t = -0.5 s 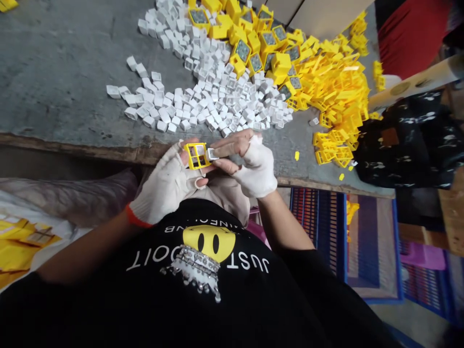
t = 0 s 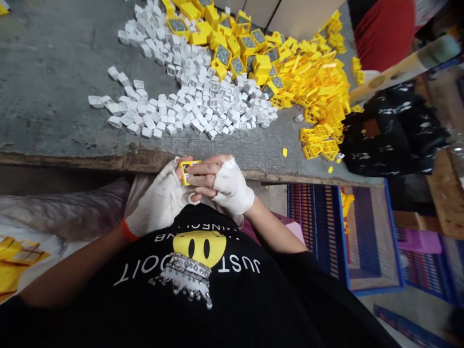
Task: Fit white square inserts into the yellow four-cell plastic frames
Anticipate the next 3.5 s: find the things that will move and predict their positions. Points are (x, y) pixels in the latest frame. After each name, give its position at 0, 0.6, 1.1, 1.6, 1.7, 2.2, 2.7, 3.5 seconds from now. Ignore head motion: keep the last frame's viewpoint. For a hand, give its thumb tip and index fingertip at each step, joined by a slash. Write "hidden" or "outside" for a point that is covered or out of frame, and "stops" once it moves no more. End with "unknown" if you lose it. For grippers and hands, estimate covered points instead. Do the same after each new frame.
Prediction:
yellow four-cell frame: (190, 172) (189, 169) (195, 175) (197, 177) (195, 174) (198, 179) (198, 174) (198, 166)
left hand: (188, 163)/(188, 160) (185, 159)/(186, 158) (188, 163)/(200, 162) (192, 167)/(204, 168) (189, 164)/(200, 164) (199, 168)/(196, 164) unknown
right hand: (192, 189)/(183, 181) (222, 135)/(217, 134) (212, 184)/(204, 185) (219, 159)/(212, 156) (221, 139)/(218, 137) (190, 170)/(199, 171) (264, 75)/(259, 57) (211, 176)/(200, 146)

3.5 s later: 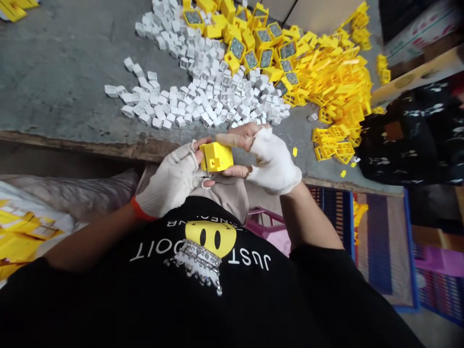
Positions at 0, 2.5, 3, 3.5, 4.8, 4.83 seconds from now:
yellow four-cell frame: hidden hidden hidden (279, 107) (197, 159) (197, 158)

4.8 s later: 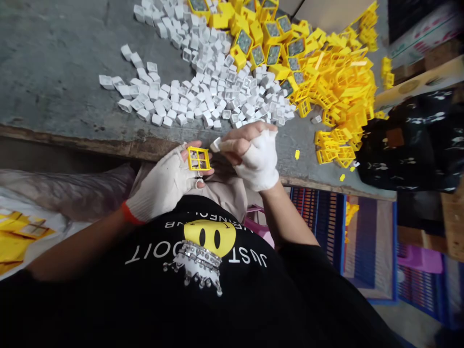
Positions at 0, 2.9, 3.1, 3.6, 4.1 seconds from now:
yellow four-cell frame: (199, 159) (199, 164) (194, 160) (194, 151) (194, 142)
left hand: (191, 149)/(200, 142) (196, 155)/(195, 152) (195, 157)/(190, 149) unknown
right hand: (223, 147)/(209, 147) (230, 122)/(216, 117) (237, 105)/(231, 99) (211, 168)/(202, 174) (228, 98)/(218, 95)

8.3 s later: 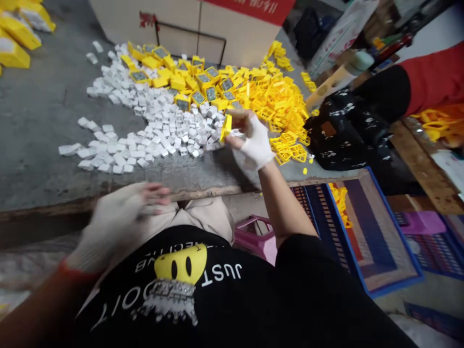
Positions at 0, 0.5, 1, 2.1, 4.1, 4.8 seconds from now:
yellow four-cell frame: (226, 129) hidden hidden (164, 192) (147, 204) (162, 206)
white square insert: hidden hidden (197, 170) (167, 187) (150, 198) hidden
white square insert: hidden hidden hidden hidden (160, 193) (152, 201)
right hand: (217, 139)/(221, 117) (198, 164)/(198, 153) (193, 172)/(193, 169) (196, 152)/(190, 148) (156, 201)/(162, 189) (158, 204)/(148, 205)

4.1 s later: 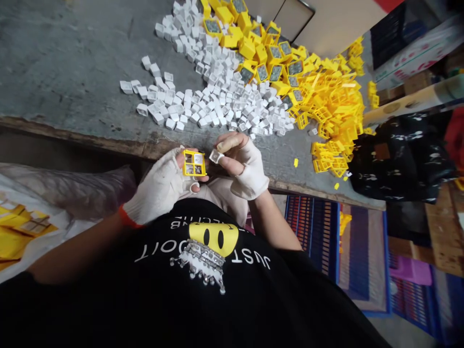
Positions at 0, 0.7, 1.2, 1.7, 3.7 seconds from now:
yellow four-cell frame: (194, 163) (203, 171) (194, 161) (192, 159) (207, 165)
white square insert: (216, 156) (204, 161) hidden hidden hidden
white square insert: hidden hidden hidden (219, 139) (211, 158)
left hand: (188, 150)/(192, 154) (198, 153)/(207, 165) (190, 147)/(198, 158) (186, 149)/(191, 145) (202, 158)/(199, 155)
right hand: (214, 162)/(215, 153) (210, 167)/(198, 164) (226, 131)/(222, 124) (219, 145)/(218, 139) (213, 161)/(205, 157)

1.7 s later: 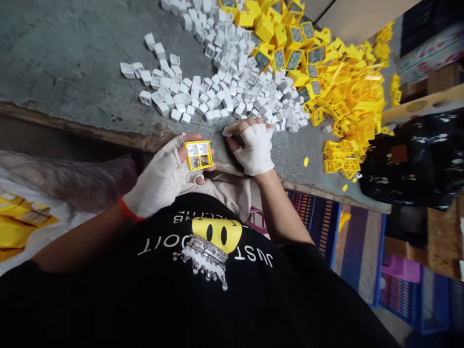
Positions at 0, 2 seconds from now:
yellow four-cell frame: (199, 156) (215, 163)
white square insert: (227, 132) (220, 155)
left hand: (194, 146)/(198, 140) (211, 155)/(207, 151)
right hand: (226, 140)/(226, 133) (222, 159)/(212, 153)

